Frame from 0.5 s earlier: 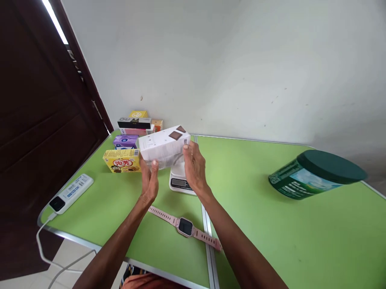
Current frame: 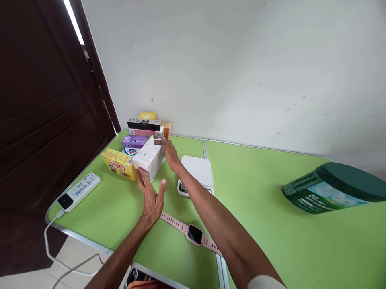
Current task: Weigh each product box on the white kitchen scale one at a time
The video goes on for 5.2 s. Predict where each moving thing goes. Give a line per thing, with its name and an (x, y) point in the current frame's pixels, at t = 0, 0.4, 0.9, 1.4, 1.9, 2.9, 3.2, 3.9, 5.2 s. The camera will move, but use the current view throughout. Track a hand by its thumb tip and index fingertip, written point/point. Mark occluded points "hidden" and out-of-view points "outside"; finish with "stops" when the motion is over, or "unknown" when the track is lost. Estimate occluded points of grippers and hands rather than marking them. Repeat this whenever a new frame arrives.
green lidded tub: (332, 189) (332, 189) (332, 189) (303, 190) (272, 191) (200, 156) stops
left hand: (163, 179)/(139, 167) (166, 179)/(141, 165) (237, 220)/(212, 181) (311, 214)/(266, 172) (275, 216)/(250, 179) (206, 175)/(191, 153) (173, 160)/(173, 155) (170, 158)/(175, 159) (175, 162)/(178, 162)
right hand: (165, 134)/(162, 146) (166, 138)/(161, 142) outside unknown

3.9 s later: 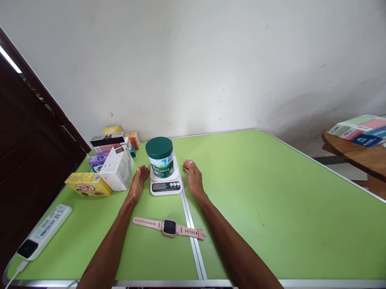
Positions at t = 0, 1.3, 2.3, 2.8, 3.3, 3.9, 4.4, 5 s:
white box with brown squares: (117, 168) (117, 168) (117, 168) (117, 168) (117, 168) (117, 168) (119, 165) (124, 164)
green lidded tub: (160, 157) (160, 157) (161, 158) (99, 201) (86, 204) (84, 198) stops
left hand: (137, 166)/(146, 165) (142, 168)/(149, 167) (170, 170)/(150, 156) (118, 207)/(92, 203) (101, 206)/(75, 207) (98, 200)/(70, 200) (125, 177)/(105, 164) (121, 167)/(105, 156)
right hand: (191, 160)/(182, 164) (190, 161)/(181, 165) (171, 164)/(169, 154) (111, 203)/(110, 187) unknown

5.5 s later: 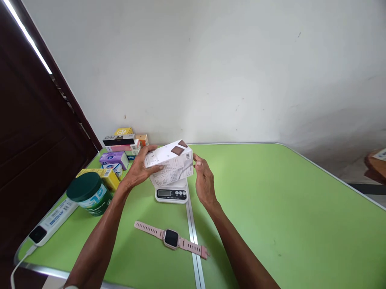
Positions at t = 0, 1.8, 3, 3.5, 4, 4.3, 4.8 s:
white box with brown squares: (170, 163) (169, 163) (169, 163) (170, 162) (237, 161) (243, 156) (238, 137)
left hand: (162, 165)/(157, 148) (147, 172)/(158, 165) (150, 172)/(158, 167) (150, 167)/(156, 159) (231, 167)/(215, 154) (241, 163)/(218, 151) (239, 146)/(214, 142)
right hand: (198, 161)/(190, 154) (191, 176)/(184, 170) (189, 176)/(182, 170) (187, 173)/(185, 160) (253, 170)/(250, 167) (242, 167)/(255, 164) (236, 150)/(248, 147)

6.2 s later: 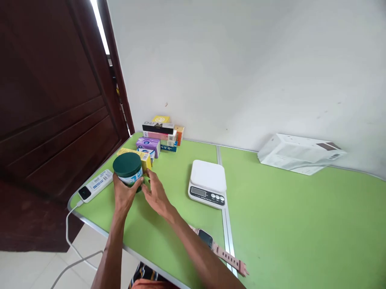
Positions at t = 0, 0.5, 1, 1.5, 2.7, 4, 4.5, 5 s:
green lidded tub: (129, 171) (163, 160) (214, 155) (212, 158) (212, 158) (281, 174) (327, 170) (363, 166)
left hand: (142, 176)/(121, 167) (179, 173)/(155, 156) (224, 169)/(205, 151) (216, 164)/(198, 149) (189, 162)/(185, 156) (270, 194)/(252, 158) (217, 174)/(207, 160) (196, 168)/(187, 159)
right hand: (141, 184)/(143, 166) (176, 183)/(179, 160) (223, 176)/(226, 159) (230, 174)/(233, 162) (238, 176)/(225, 176) (250, 179)/(280, 172) unknown

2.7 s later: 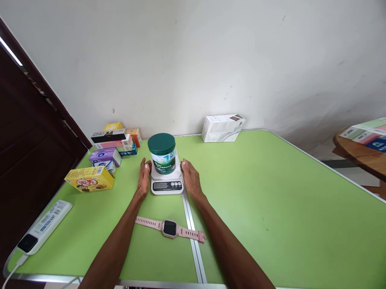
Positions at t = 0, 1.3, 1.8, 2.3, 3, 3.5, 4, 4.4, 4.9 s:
green lidded tub: (163, 153) (205, 151) (234, 137) (254, 128) (250, 127) stops
yellow snack box: (90, 178) (90, 178) (90, 178) (90, 178) (90, 178) (98, 181) (103, 175) (163, 157) (168, 159)
left hand: (144, 164)/(145, 158) (203, 169)/(188, 144) (166, 167)/(158, 156) (150, 167)/(143, 161) (132, 176)/(128, 170) (69, 178)/(73, 178) (79, 182)/(88, 175) (146, 166)/(145, 154) (134, 165)/(141, 163)
right hand: (184, 162)/(178, 165) (192, 161)/(210, 149) unknown

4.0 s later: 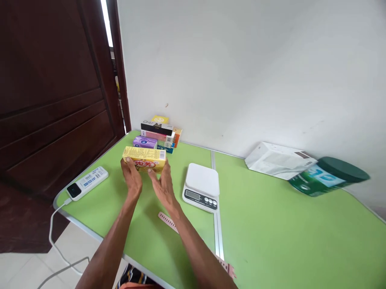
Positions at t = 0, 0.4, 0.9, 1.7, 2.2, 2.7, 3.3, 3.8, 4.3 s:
yellow snack box: (145, 159) (211, 167) (209, 170) (209, 170) (209, 170) (217, 169) (302, 192) (307, 182) (296, 178)
left hand: (127, 158)/(131, 153) (194, 170)/(190, 156) (174, 162)/(176, 162) (173, 164)/(179, 169) (180, 168)/(175, 161) (206, 181)/(196, 159) (306, 208)/(269, 177) (306, 188)/(273, 169) (276, 197)/(253, 160)
right hand: (149, 169)/(162, 154) (218, 172)/(219, 166) (242, 186)/(235, 180) unknown

